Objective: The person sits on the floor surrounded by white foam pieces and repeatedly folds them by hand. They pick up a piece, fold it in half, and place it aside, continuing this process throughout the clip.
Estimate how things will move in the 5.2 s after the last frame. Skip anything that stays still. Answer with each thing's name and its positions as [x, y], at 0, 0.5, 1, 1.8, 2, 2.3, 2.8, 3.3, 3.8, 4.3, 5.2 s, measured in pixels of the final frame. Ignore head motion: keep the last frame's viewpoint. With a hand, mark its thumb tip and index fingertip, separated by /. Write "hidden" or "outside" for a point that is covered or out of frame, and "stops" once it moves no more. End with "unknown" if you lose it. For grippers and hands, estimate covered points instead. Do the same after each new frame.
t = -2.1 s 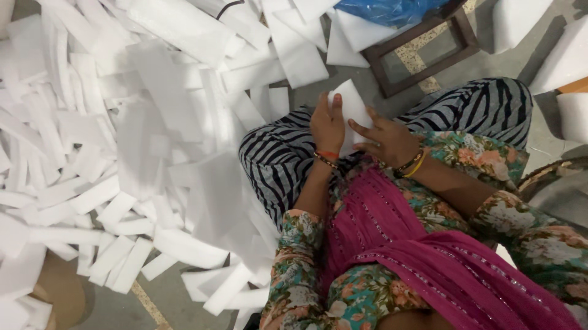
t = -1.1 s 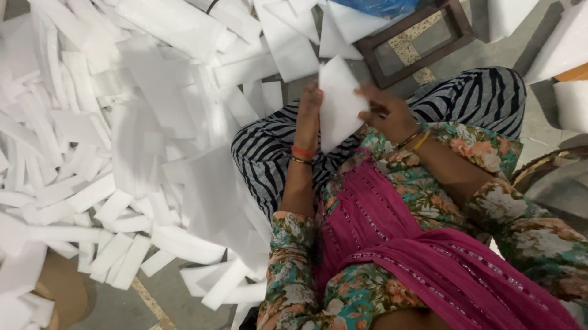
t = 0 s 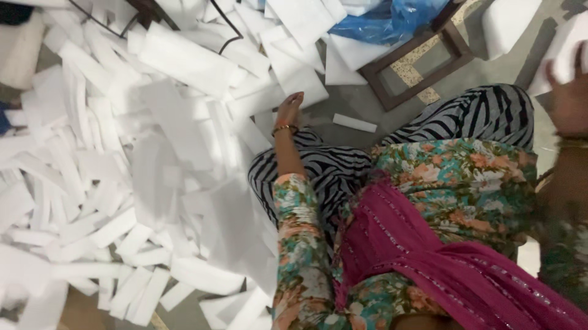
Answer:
large white foam triangle: [298, 75] [325, 88] [350, 120] [322, 128] [336, 141] [321, 162] [331, 166] [329, 166] [329, 168] [329, 169] [343, 151]
small white foam triangle: [358, 51] [358, 51] [359, 48] [338, 111] [338, 106] [364, 86] [323, 137] [329, 134] [326, 134] [327, 135] [357, 116]
left hand: [300, 94]/[298, 93] [326, 123]/[322, 112] [336, 133]/[328, 140] [307, 124]/[306, 119] [321, 128]/[325, 124] [282, 134]/[298, 130] [299, 125]/[303, 116] [295, 127]/[302, 116] [303, 125]/[296, 109] [301, 125]/[294, 107] [313, 120]/[316, 76]
right hand: [572, 64]/[549, 59] [379, 79]/[377, 67] [368, 92]/[362, 69] [350, 130]/[353, 99] [351, 126]/[353, 95] [364, 112]/[363, 94] [339, 161]/[329, 143] [340, 142]/[333, 122] [344, 141]/[333, 116] [344, 140]/[332, 117] [373, 125]/[368, 95]

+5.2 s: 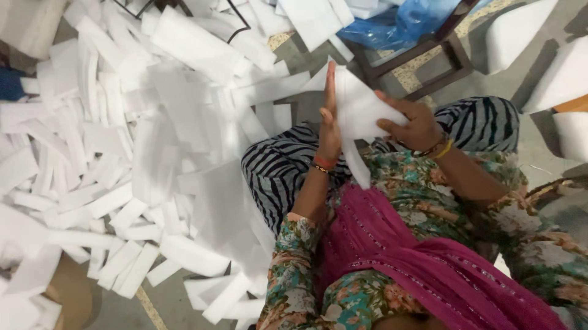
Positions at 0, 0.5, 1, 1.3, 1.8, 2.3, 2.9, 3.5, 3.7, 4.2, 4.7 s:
large white foam triangle: [349, 142] [394, 65] [412, 54] [387, 101] [346, 161] [302, 129] [322, 128] [321, 129] [323, 129] [339, 114] [320, 140]
small white foam triangle: [366, 108] outside outside [420, 36] [353, 129] hidden hidden hidden hidden [317, 76] [347, 136]
small white foam triangle: [317, 80] [317, 80] [317, 80] [317, 80] [317, 80] [317, 80] [330, 79] [343, 76] [344, 68] [353, 81] [365, 76]
long white foam strip: [347, 97] [347, 97] [347, 97] [347, 97] [347, 97] [359, 101] [356, 116] stops
left hand: [322, 111]/[328, 69] outside outside [357, 28]/outside [331, 122]/[319, 110] [278, 123]/[289, 112] [295, 115]/[307, 106] [290, 117]/[306, 104] [289, 118]/[304, 106] [330, 119]/[324, 103] [302, 115]/[295, 102]
right hand: [380, 123]/[378, 93] outside outside [430, 48]/[435, 0] [364, 137]/[356, 113] [361, 86]/[363, 81] [349, 96]/[361, 79] [353, 101]/[357, 99] [384, 95]/[362, 100] [388, 107]/[363, 105] [385, 99]/[397, 88]

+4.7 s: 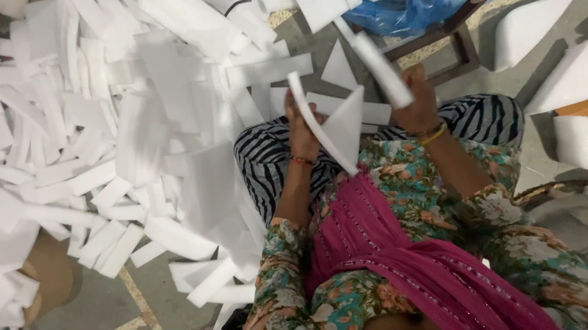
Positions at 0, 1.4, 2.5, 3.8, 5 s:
large white foam triangle: [318, 130] [332, 140] [332, 143] [420, 22] [352, 94]
small white foam triangle: [346, 126] [353, 151] [353, 153] [459, 32] hidden
small white foam triangle: [382, 69] [346, 108] [343, 110] outside hidden
left hand: [300, 102]/[293, 88] [317, 104]/[313, 84] [311, 114]/[310, 84] outside [352, 97]/[328, 70]
right hand: [389, 90]/[403, 78] [359, 121]/[355, 94] [357, 130]/[355, 97] outside [361, 101]/[366, 67]

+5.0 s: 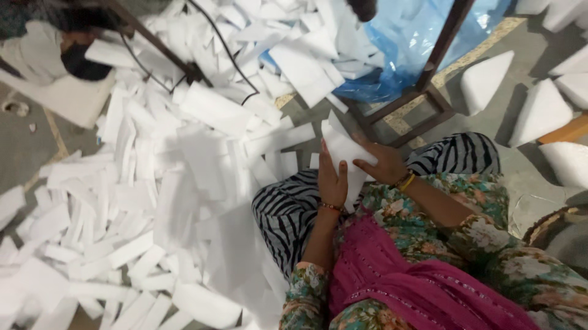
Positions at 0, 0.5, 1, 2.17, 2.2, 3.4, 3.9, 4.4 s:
large white foam triangle: [345, 158] [356, 123] [370, 119] [353, 147] [354, 145] [349, 163] stops
left hand: [344, 161]/[322, 141] [346, 164]/[329, 149] [344, 167]/[332, 158] [330, 162]/[322, 156] [332, 163]/[320, 155] [338, 168]/[331, 154] [339, 168]/[334, 154] [338, 167]/[336, 153]
right hand: [354, 163]/[354, 135] [371, 128]/[378, 118] [369, 146]/[370, 137] [365, 154]/[380, 123] [366, 152]/[381, 121] [366, 174]/[357, 143] stops

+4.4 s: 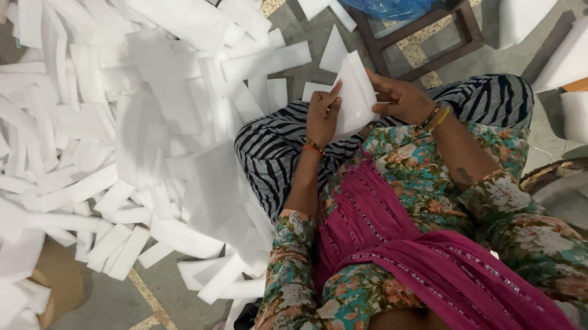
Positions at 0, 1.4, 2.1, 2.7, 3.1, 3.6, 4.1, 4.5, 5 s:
large white foam triangle: [354, 96] outside [377, 53] [359, 79] [354, 89] [348, 93] [354, 91] [352, 92] [348, 93]
left hand: [340, 100]/[340, 83] outside [365, 56]/[352, 16] [354, 71]/[335, 67] [338, 76]/[333, 74] [333, 84]/[328, 77] [349, 88]/[347, 78] [350, 96]/[345, 86] [344, 96]/[339, 89]
right hand: [373, 110]/[365, 69] outside [385, 99]/[389, 18] [362, 120]/[357, 83] [358, 124]/[344, 91] [360, 97]/[360, 69] [370, 92]/[372, 67] [365, 92]/[365, 77] [355, 108]/[358, 84]

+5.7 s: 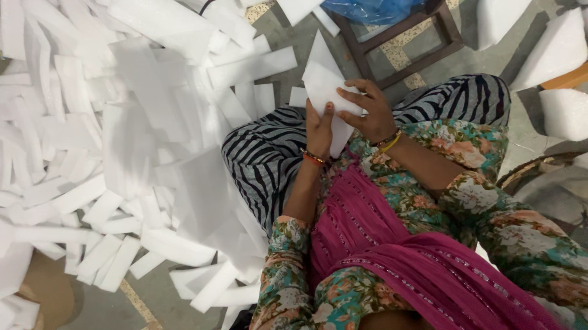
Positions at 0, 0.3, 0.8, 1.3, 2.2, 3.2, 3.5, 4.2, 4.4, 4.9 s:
large white foam triangle: [331, 101] [330, 102] [329, 101] [345, 35] [381, 98] [357, 120] [359, 122] [344, 88] [334, 82] [323, 85]
left hand: [329, 104]/[323, 92] [329, 103]/[323, 93] [326, 101]/[320, 90] [330, 49]/[318, 22] [370, 107]/[364, 81] [357, 129]/[345, 105] [362, 128]/[348, 105] [310, 105]/[321, 92] [304, 91]/[305, 82] [311, 93]/[299, 76]
right hand: [339, 114]/[341, 90] [340, 114]/[342, 87] [337, 114]/[341, 82] [396, 58]/[391, 41] [427, 61]/[400, 34] [382, 73]/[369, 59] [383, 59]/[364, 63] [359, 65]/[349, 60] [352, 66]/[352, 55] [341, 77]/[346, 62]

